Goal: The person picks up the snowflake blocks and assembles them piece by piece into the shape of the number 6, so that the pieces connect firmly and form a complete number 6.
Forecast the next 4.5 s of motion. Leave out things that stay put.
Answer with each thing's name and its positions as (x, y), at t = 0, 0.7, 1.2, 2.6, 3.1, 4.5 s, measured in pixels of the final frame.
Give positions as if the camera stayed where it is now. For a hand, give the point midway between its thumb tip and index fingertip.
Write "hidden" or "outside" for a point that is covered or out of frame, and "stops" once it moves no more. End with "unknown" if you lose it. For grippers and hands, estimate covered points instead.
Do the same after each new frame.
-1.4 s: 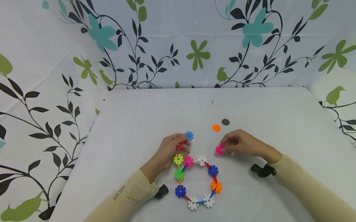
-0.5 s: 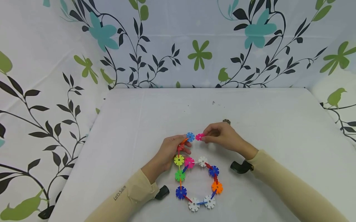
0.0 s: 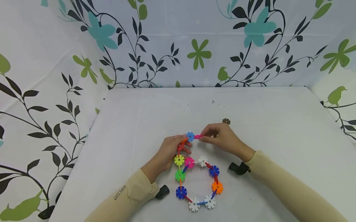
left hand: (186, 138) (188, 139) (189, 141) (184, 137) (186, 140) (185, 145)
right hand: (197, 139) (196, 139) (198, 139) (220, 120) (222, 120) (214, 129)

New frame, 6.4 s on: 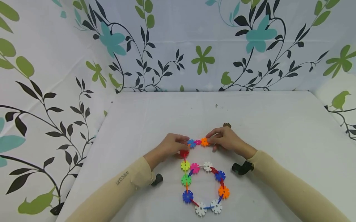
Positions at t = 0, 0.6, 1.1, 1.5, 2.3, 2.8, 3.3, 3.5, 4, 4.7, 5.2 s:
left hand: (187, 144) (189, 142) (188, 142) (188, 142) (187, 142) (187, 142) (187, 142) (185, 141) (178, 150) (184, 154) (185, 159)
right hand: (204, 140) (203, 141) (202, 142) (201, 143) (201, 142) (200, 143) (199, 142) (201, 140) (215, 126) (233, 114) (228, 122)

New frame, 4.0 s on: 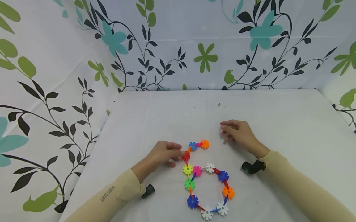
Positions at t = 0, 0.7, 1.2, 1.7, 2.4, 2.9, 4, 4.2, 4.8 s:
brown snowflake block: (229, 125) (229, 125) (229, 125) (230, 125) (229, 128) (223, 136) (217, 144) stops
left hand: (180, 150) (186, 154) (187, 159) (188, 159) (188, 156) (187, 149) (192, 142) stops
right hand: (217, 126) (237, 113) (231, 121) (227, 126) (228, 127) (223, 136) (218, 144) stops

